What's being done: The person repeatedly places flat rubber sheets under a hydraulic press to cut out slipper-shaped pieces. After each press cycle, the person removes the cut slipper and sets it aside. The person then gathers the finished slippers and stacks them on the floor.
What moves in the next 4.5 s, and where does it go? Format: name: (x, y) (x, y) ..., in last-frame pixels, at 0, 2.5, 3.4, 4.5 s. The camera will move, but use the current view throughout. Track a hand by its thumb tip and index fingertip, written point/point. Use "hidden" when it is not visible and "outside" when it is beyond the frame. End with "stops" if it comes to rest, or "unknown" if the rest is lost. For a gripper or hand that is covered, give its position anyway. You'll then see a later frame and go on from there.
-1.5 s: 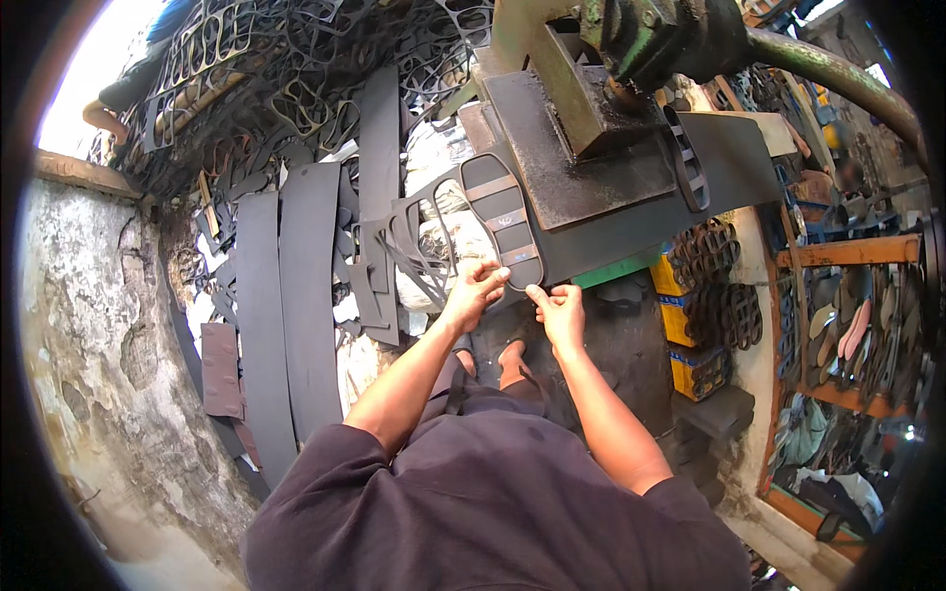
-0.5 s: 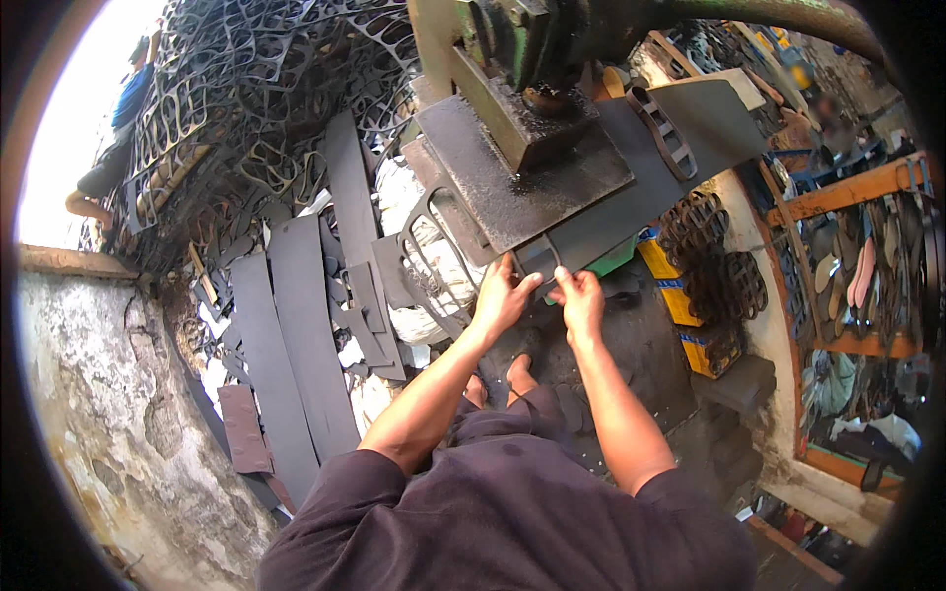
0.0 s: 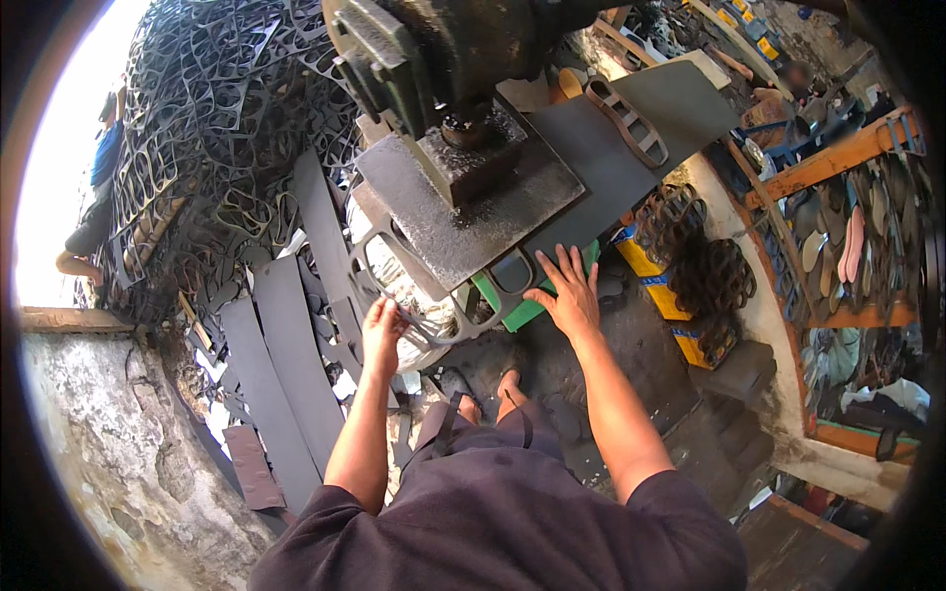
black rubber sheet: (576, 222) (543, 307) (543, 307) (562, 264)
sole-shaped metal cutting die marked 40: (510, 272) (416, 296) (483, 341) (604, 138)
sole-shaped metal cutting die with blue mark: (627, 123) (627, 123) (627, 123) (602, 208)
black rubber slipper sole: hidden (427, 302) (480, 351) hidden
left hand: (390, 303)/(392, 294) (420, 277)/(372, 279) (512, 378)/(468, 311) (474, 310)/(428, 298)
right hand: (524, 292)/(539, 250) (659, 190)/(653, 160) (482, 325)/(494, 303) (599, 263)/(639, 233)

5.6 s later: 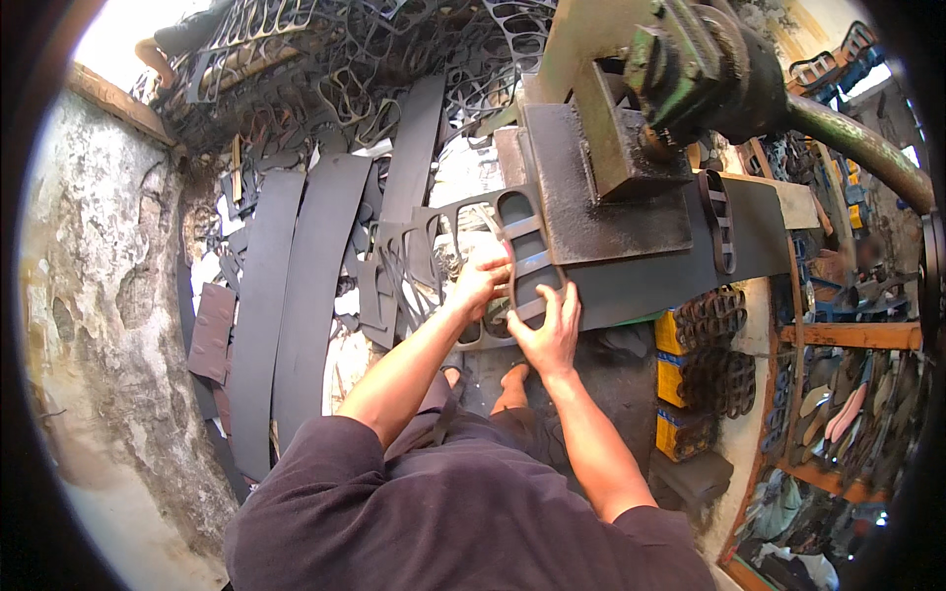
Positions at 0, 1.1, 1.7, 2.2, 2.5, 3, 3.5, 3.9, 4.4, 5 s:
black rubber sheet: (628, 287) (685, 261) (716, 202) (831, 282) (831, 282) (729, 203) (631, 266) stops
sole-shaped metal cutting die with blue mark: (528, 254) (586, 278) hidden hidden hidden hidden (472, 240) (510, 264) (616, 361) (587, 320)
long green metal press lever: (865, 145) (865, 145) (865, 145) (767, 190) (726, 208) (780, 175) (842, 132) stops
black rubber slipper sole: hidden hidden hidden hidden hidden hidden (473, 255) (498, 285) (592, 366) hidden
left hand: (509, 266)/(514, 260) (481, 243)/(477, 243) (568, 126)/(553, 101) (926, 303)/(921, 288) (677, 326)/(691, 318) (529, 272)/(534, 257) (498, 213)/(472, 206) (520, 320)/(499, 218) (588, 392)/(619, 341) (579, 341)/(594, 282)
right hand: (513, 317)/(545, 288) (613, 289)/(632, 268) (640, 260)/(656, 251) (891, 320)/(912, 333) (663, 335)/(694, 338) unknown

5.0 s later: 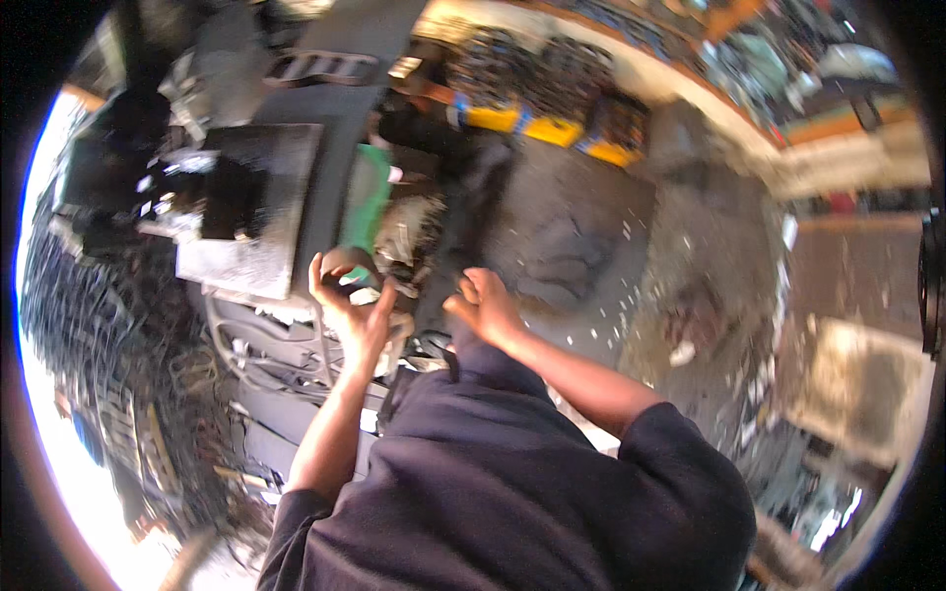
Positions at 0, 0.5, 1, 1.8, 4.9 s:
black rubber sheet: (334, 170) (356, 168) (352, 237) (326, 232) (326, 232)
sole-shaped metal cutting die marked 40: (321, 68) (321, 68) (299, 114) (301, 304) (290, 342)
sole-shaped metal cutting die with blue mark: (350, 275) (349, 20) (278, 100) stops
left hand: (381, 279)/(319, 254) (348, 306)/(323, 313) (354, 339)/(339, 344) (291, 320)/(284, 316) (278, 319)/(275, 324)
right hand: (456, 305)/(470, 282) (364, 48)/(380, 16) (338, 172)/(346, 149) (374, 321)/(341, 283) unknown

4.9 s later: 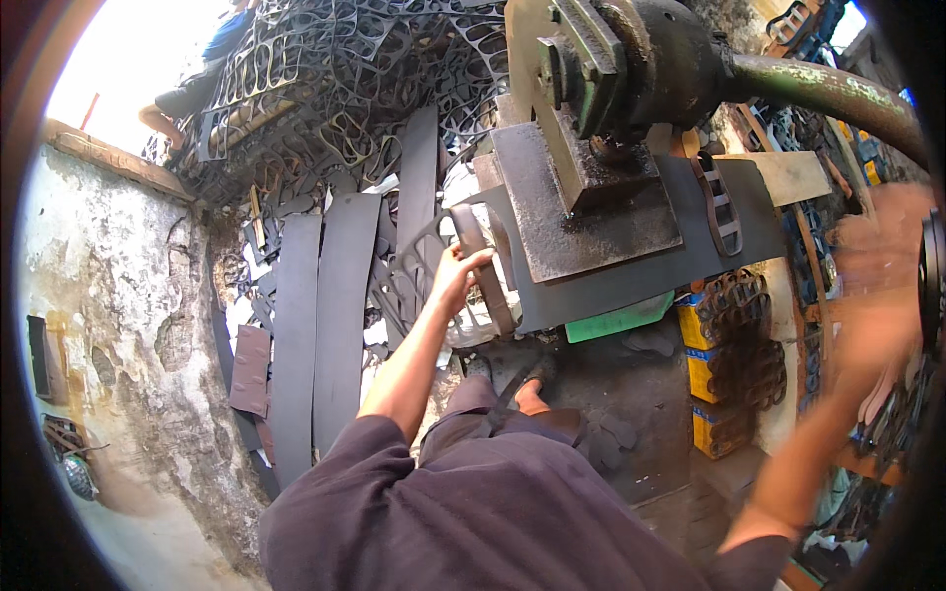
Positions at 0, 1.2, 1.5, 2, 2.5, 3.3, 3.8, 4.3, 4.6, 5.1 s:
black rubber sheet: (613, 287) (617, 297) (554, 305) (631, 298) (660, 285) (714, 202) (714, 202) (711, 194) (698, 258) (644, 286)
sole-shaped metal cutting die marked 40: (482, 269) (748, 213) (759, 210) stops
sole-shaped metal cutting die with blue mark: (717, 204) (717, 204) (591, 264) (525, 264) (568, 291) hidden hidden hidden (518, 239) (481, 253)
long green metal press lever: (835, 92) (835, 92) (835, 92) (835, 92) (835, 92) (835, 92) (824, 223) (844, 185) (853, 166) (869, 114)
left hand: (503, 252)/(486, 240) (517, 270)/(512, 263) (506, 283)/(510, 277) (515, 282)/(519, 276) (545, 261)/(546, 257) (718, 66)/(715, 32) (833, 415)/(842, 407) (549, 288)/(553, 265) (510, 298)/(496, 287) (514, 266)/(450, 238)

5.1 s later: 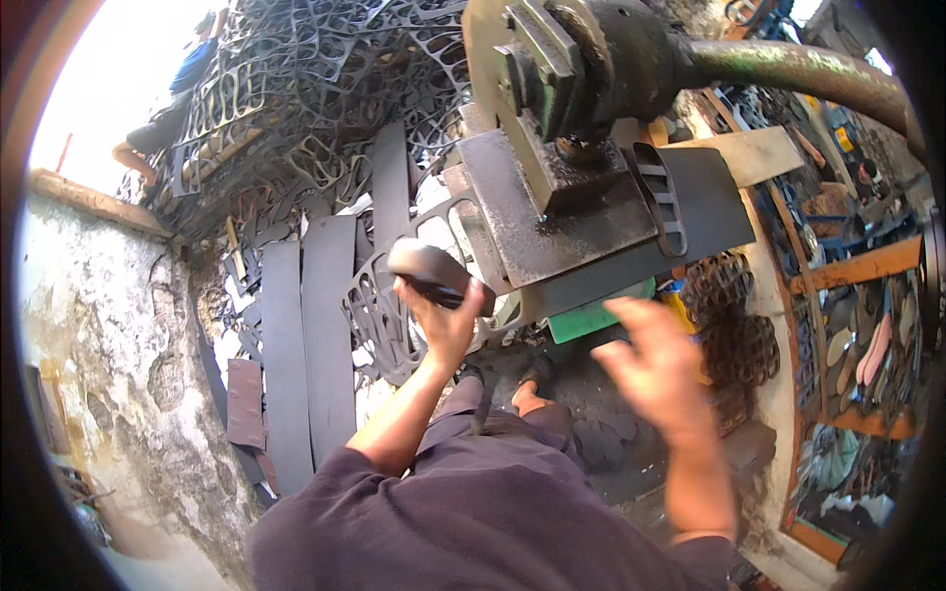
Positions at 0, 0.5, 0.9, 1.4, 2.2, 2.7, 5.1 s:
black rubber sheet: (606, 276) (608, 273) (621, 263) (591, 284) (592, 288) (614, 277) (598, 277)
sole-shaped metal cutting die marked 40: (661, 199) (661, 199) (666, 169) (465, 288) (477, 281) (523, 288) (470, 273)
sole-shaped metal cutting die with blue mark: (440, 275) (697, 211) (680, 197) stops
left hand: (475, 281)/(408, 266) (528, 328)/(499, 299) (542, 306)/(515, 296) (463, 275)/(465, 270) (478, 280)/(468, 262) (500, 262)/(490, 249) (487, 244)/(433, 239)
right hand: (604, 364)/(629, 309) (676, 250)/(720, 231) (653, 209)/(664, 201) (503, 347)/(518, 332) (521, 348)/(539, 308) (565, 328)/(586, 290) (828, 196)/(840, 145)

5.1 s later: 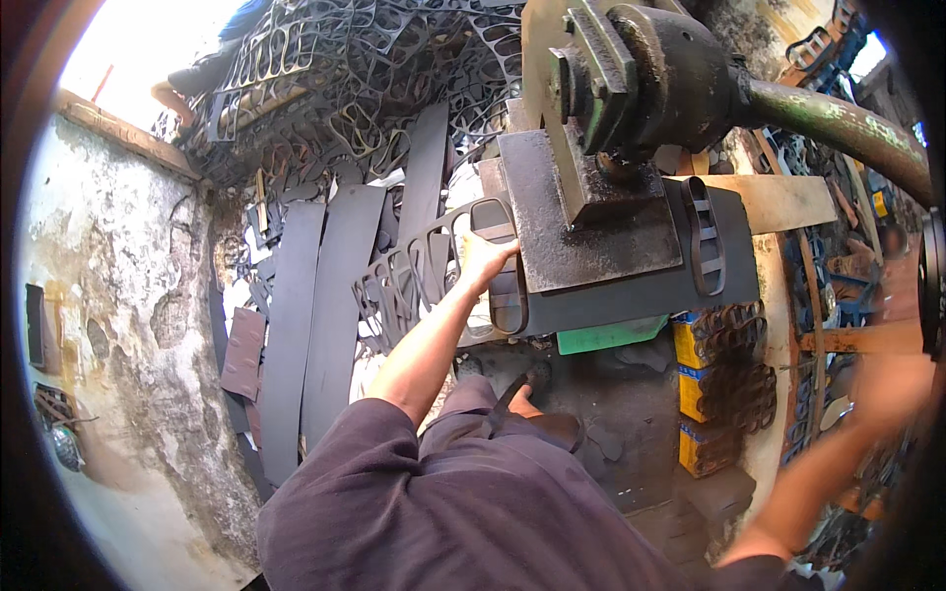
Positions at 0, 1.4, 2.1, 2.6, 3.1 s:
black rubber sheet: (606, 303) (606, 303) (627, 299) (606, 313) (604, 312)
sole-shaped metal cutting die marked 40: (500, 266) (536, 359) (733, 243) (702, 241) (702, 241)
sole-shaped metal cutting die with blue mark: (704, 236) (704, 236) (704, 236) (725, 252) (521, 274)
left hand: (523, 242)/(471, 225) (520, 382)/(530, 313) (522, 313)/(508, 294) (518, 317)/(509, 307) (505, 288)/(512, 286)
right hand: (855, 283)/(879, 235) (604, 416)/(603, 417) (714, 270)/(735, 255) (710, 280)/(723, 272) (498, 328)/(529, 311)

